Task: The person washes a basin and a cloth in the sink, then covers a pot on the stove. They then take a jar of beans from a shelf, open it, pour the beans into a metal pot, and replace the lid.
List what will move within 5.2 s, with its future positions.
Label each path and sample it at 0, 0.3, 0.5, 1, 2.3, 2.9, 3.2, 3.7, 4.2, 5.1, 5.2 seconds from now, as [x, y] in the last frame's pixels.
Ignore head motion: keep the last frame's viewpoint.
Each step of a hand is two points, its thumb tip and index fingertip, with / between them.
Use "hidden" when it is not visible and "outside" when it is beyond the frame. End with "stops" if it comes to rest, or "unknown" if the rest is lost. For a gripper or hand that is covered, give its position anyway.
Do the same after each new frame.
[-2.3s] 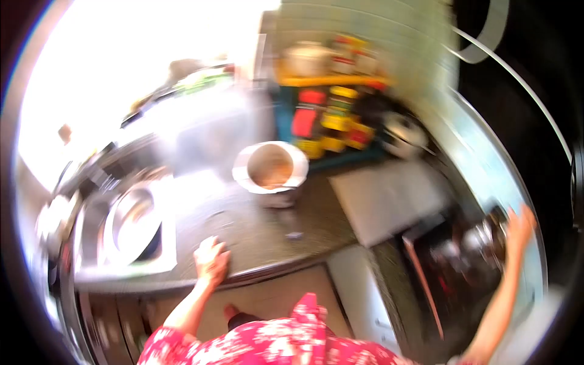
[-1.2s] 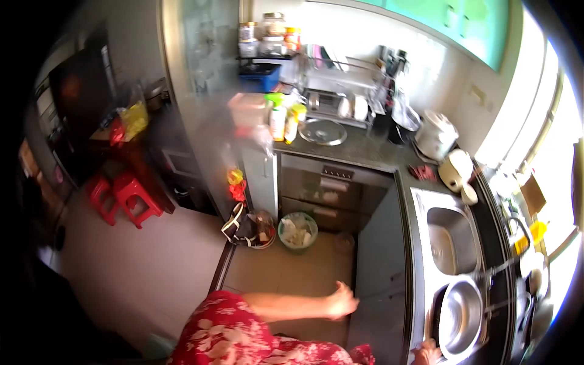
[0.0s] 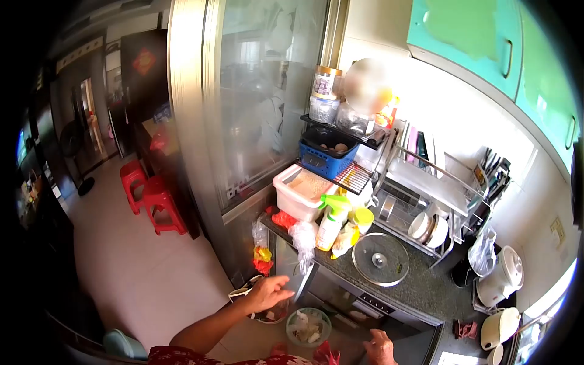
clear plastic jar with red label: hidden hidden hidden hidden [360, 98] [360, 98] [360, 98] [359, 99] [360, 87] [378, 69] [383, 73]
red screw lid: hidden hidden hidden hidden [363, 85] [363, 85] [366, 87] [364, 89] [367, 67] [364, 42] [367, 45]
large gold-lidded jar of brown dried food: [364, 84] [364, 84] [364, 84] [364, 84] [384, 84] [431, 249] [429, 282] [423, 293] [423, 286] stops
left hand: [291, 295]/[287, 283] [298, 242]/[291, 226] [297, 222]/[290, 207] [323, 130]/[308, 124] [296, 156]/[293, 138] [370, 87]/[360, 73] [372, 88]/[363, 76] [373, 91]/[362, 83] [374, 71]/[365, 68] [376, 42]/[374, 42] [377, 42]/[375, 43]
right hand: [366, 342]/[373, 330] [382, 312]/[387, 303] [393, 304]/[394, 298] [423, 260]/[428, 250] [382, 66]/[393, 62] [430, 240]/[445, 224] [432, 273]/[449, 262] [423, 286]/[443, 277] [421, 281]/[441, 270] [421, 285]/[439, 273] [421, 286]/[440, 273]

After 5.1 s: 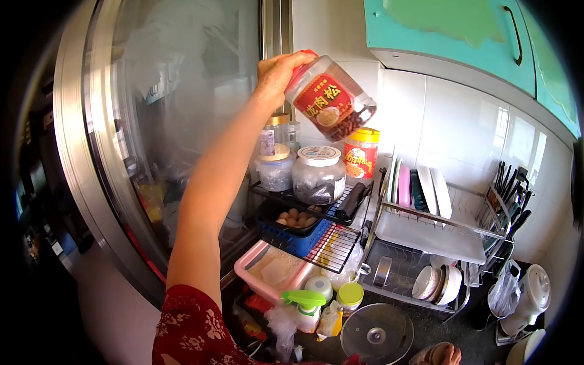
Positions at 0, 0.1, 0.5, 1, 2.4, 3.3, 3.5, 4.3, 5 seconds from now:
clear plastic jar with red label: [332, 100] [340, 104] [305, 128] [229, 302] [214, 323] [218, 330] [216, 329] [212, 325] [223, 324]
red screw lid: [301, 64] [306, 69] [258, 90] [189, 259] [188, 296] [195, 302] [194, 302] [192, 303] [197, 299]
large gold-lidded jar of brown dried food: [432, 357] [431, 358] [439, 349] [388, 172] [317, 126] [317, 135] stops
left hand: [314, 58]/[313, 60] [313, 59]/[313, 61] [256, 73]/[269, 73] [186, 285]/[187, 247] [190, 313]/[184, 283] [195, 318]/[190, 292] [195, 317]/[189, 291] [193, 316]/[186, 291] [199, 314]/[192, 286]
right hand: [425, 364]/[449, 345] [425, 364]/[449, 346] [435, 352]/[459, 328] [396, 150]/[408, 123] [298, 104]/[321, 97] [249, 130]/[268, 114] [248, 113]/[260, 102] [250, 127]/[265, 112] [225, 287]/[216, 245]

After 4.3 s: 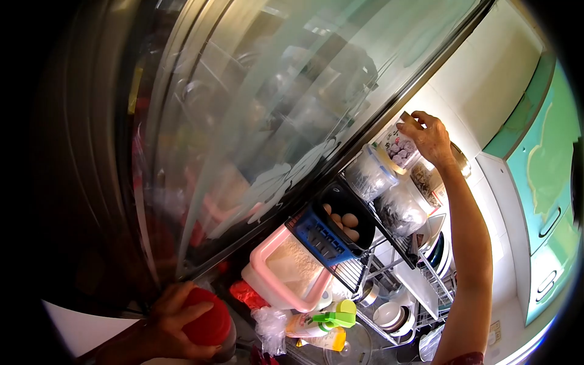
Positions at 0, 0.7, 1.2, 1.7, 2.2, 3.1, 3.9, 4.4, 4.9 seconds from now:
clear plastic jar with red label: [224, 341] [261, 348] outside outside outside outside outside outside outside
red screw lid: [205, 318] [237, 325] [393, 359] [431, 362] outside outside outside outside outside
left hand: [217, 345]/[209, 306] [242, 350]/[237, 311] outside/[395, 343] outside/[389, 360] outside outside outside outside outside/[404, 364]
right hand: [403, 121]/[414, 115] [330, 328]/[336, 271] outside/[374, 337] outside outside outside outside outside outside

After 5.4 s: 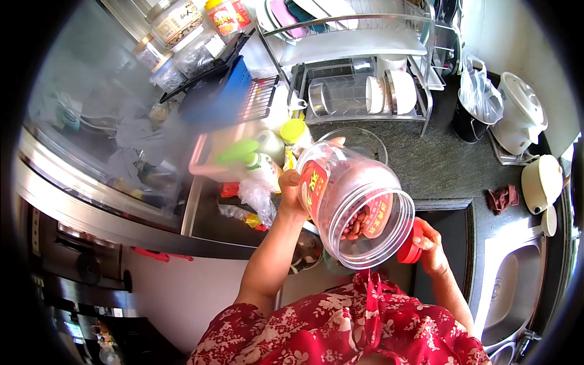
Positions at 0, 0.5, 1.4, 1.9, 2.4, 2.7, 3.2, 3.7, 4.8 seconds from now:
clear plastic jar with red label: [350, 203] [335, 205] [331, 195] [331, 198] [328, 191] [343, 196] [354, 214] [345, 223] [388, 253]
red screw lid: [411, 242] [400, 243] [401, 233] [420, 171] stops
left hand: [297, 178]/[339, 145] [286, 185]/[321, 155] [283, 171]/[314, 149] [281, 175]/[314, 151] [282, 176]/[308, 154] [302, 181]/[327, 157] [319, 200]/[340, 181] [306, 212]/[334, 198] [367, 233]/[394, 230]
right hand: [416, 240]/[410, 219] [409, 237]/[400, 222] [407, 229]/[403, 213] [413, 186]/[424, 157] [415, 164]/[418, 154] [385, 222]/[365, 206] [360, 239]/[343, 210] [355, 227]/[348, 219] [424, 299]/[440, 285]

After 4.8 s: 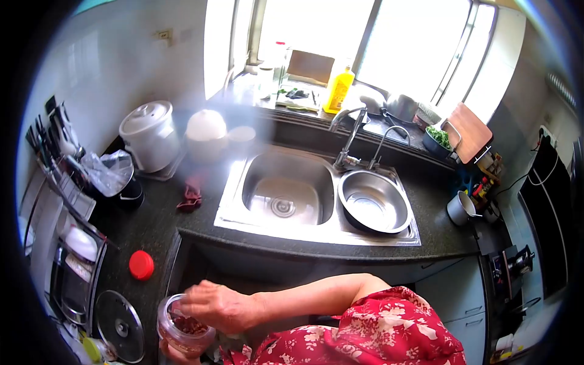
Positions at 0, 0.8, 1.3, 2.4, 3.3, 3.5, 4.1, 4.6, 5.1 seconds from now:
clear plastic jar with red label: [186, 328] [336, 215] [359, 198] [315, 249] [377, 200] [383, 200] [371, 218] [292, 254] [172, 256]
deep stainless steel pot: [402, 108] [402, 108] [402, 108] [402, 108] [413, 105] [409, 108] [437, 110] [388, 179] [228, 178]
left hand: [160, 342]/[169, 316] [308, 206]/[311, 196] [336, 184]/[344, 175] [306, 242]/[293, 241] [371, 185]/[358, 185] [379, 185]/[364, 185] [358, 221]/[350, 209] [274, 274]/[267, 247] [142, 275]/[142, 246]
right hand: [204, 323]/[186, 310] [393, 194]/[390, 190] [417, 184]/[414, 183] [412, 115]/[408, 118] [432, 106]/[429, 107] [430, 101]/[429, 103] [453, 93]/[449, 92] [413, 158]/[403, 153] [236, 188]/[238, 181]

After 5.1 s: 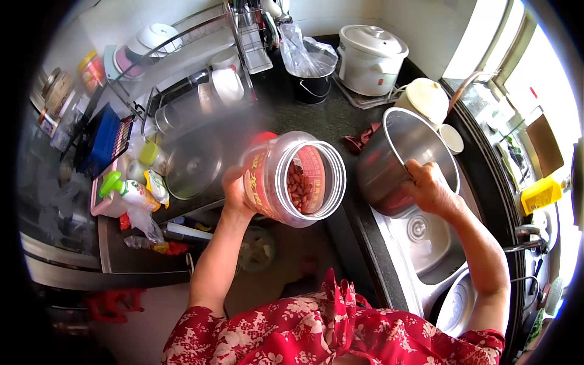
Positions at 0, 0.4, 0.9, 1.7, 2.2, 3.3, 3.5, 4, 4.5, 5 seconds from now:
clear plastic jar with red label: [289, 179] [301, 136] [359, 115] [397, 113] [398, 108] [383, 97] [350, 89] [340, 130] [269, 117] [222, 197]
deep stainless steel pot: [407, 164] [395, 150] [389, 143] stops
left hand: [243, 167]/[271, 143] [253, 115]/[277, 107] [340, 94]/[337, 80] [393, 120]/[396, 73] [387, 113]/[392, 65] [377, 81]/[371, 53] [330, 60]/[327, 59] [296, 94]/[325, 82] [239, 130]/[269, 126] [197, 206]/[207, 190]
right hand: [407, 184]/[415, 180] [383, 183]/[384, 180] [426, 185]/[434, 170] [435, 207]/[441, 196] [428, 212]/[433, 202] [432, 214]/[438, 205] [430, 214]/[435, 205] [422, 212]/[425, 202] [388, 221]/[389, 211] [275, 176]/[277, 141]

